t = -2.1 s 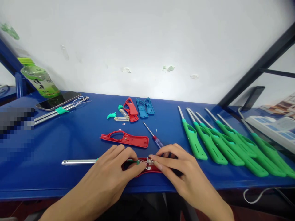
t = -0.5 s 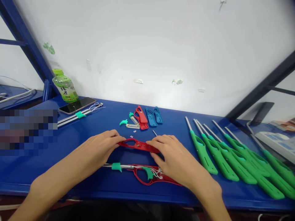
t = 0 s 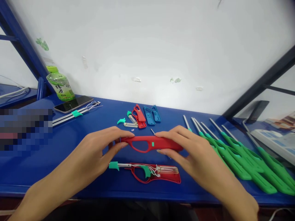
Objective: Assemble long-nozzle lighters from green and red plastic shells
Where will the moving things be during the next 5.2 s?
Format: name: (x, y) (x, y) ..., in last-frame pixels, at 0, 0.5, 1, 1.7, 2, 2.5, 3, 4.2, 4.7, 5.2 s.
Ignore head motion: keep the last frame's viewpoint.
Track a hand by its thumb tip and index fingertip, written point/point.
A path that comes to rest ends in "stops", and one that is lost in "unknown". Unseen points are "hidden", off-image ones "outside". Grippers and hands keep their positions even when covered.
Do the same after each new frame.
red long-nozzle lighter: (141, 171) (141, 173) (141, 173) (141, 172) (139, 166) (141, 147) (147, 148) (149, 156) (148, 149) (150, 146)
red shell cover with green switch: (148, 144) (152, 172) (152, 172) (152, 171) (149, 165) (153, 147) (162, 149) (164, 157) (165, 154) (168, 151)
left hand: (129, 140)/(133, 137) (116, 168)/(134, 168) (122, 167)/(135, 169) (126, 161)/(131, 173) (123, 153)/(127, 163) (127, 144)/(133, 134) (123, 145)/(131, 141) (127, 147)/(138, 146) (125, 136)/(138, 135) (128, 138)/(141, 125)
right hand: (162, 147)/(154, 136) (163, 179)/(160, 169) (164, 176)/(159, 163) (164, 176)/(163, 169) (161, 174)/(163, 164) (163, 148)/(165, 158) (171, 152)/(170, 158) (167, 161)/(173, 168) (181, 172)/(150, 138) (186, 179)/(155, 135)

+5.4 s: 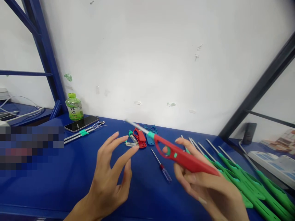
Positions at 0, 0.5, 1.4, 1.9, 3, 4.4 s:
red long-nozzle lighter: (166, 149) (179, 141) (149, 171) (141, 164) (136, 176) (127, 177)
red shell cover with green switch: (180, 157) (191, 151) (160, 175) (151, 167) hidden hidden
tiny silver screw: (165, 158) (165, 158) (165, 158) (165, 158) (167, 155) (157, 164)
left hand: (124, 160)/(137, 150) (127, 164)/(138, 173) (137, 170)/(149, 158) (136, 163)/(142, 161) (136, 167)/(143, 168) (141, 177)/(150, 172)
right hand: (187, 175)/(172, 142) (193, 166)/(198, 154) (159, 184)/(152, 162) (154, 172)/(149, 164) (170, 157)/(166, 153) (160, 164)/(158, 172)

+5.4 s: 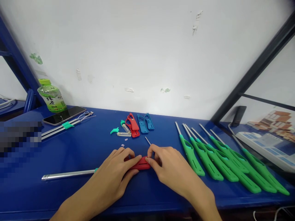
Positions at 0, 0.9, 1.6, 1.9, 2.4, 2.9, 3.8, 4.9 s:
small purple-handled screwdriver: (149, 142) (149, 142) (156, 153) (158, 149) (168, 141) (159, 145) (157, 146) (154, 146)
right hand: (151, 157)/(150, 162) (155, 158)/(154, 166) (156, 150)/(157, 154) (162, 150)/(165, 155) (172, 129)/(169, 135) (160, 135)/(158, 139) (157, 139)/(156, 142) (155, 139)/(152, 136)

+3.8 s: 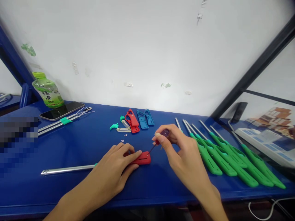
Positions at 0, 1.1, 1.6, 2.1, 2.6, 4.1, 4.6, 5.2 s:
right hand: (157, 134)/(155, 138) (155, 134)/(152, 131) (159, 133)/(150, 128) (163, 133)/(153, 125) (152, 135)/(152, 134) (162, 133)/(153, 130) (162, 134)/(151, 129) (156, 134)/(153, 137)

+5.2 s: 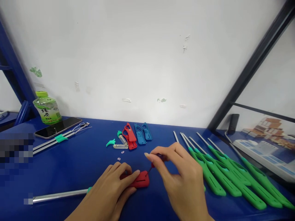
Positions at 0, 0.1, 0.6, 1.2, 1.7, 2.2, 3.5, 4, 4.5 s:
red long-nozzle lighter: (113, 186) (113, 186) (114, 185) (114, 185) (115, 185) (115, 185) (133, 190) (147, 170) (181, 163)
small purple-handled screwdriver: (153, 165) (154, 165) (156, 161) (153, 160) (155, 164) (166, 151) (154, 156) stops
right hand: (154, 152)/(151, 156) (156, 154)/(146, 151) (158, 152)/(147, 147) (143, 158)/(146, 153) (152, 154)/(142, 151) (162, 149)/(159, 149) (139, 184)/(126, 181) (146, 163)/(141, 167) (179, 154)/(177, 157)

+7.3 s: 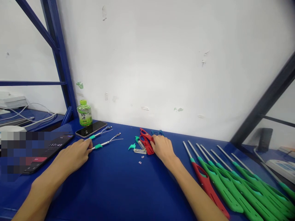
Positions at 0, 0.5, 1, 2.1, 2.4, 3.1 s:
red plastic shell half: (147, 145) (147, 145) (147, 145) (145, 145) (146, 145) (151, 155)
metal nozzle tube with green collar and wires: (98, 147) (98, 147) (99, 146) (100, 145) (100, 145) (103, 139)

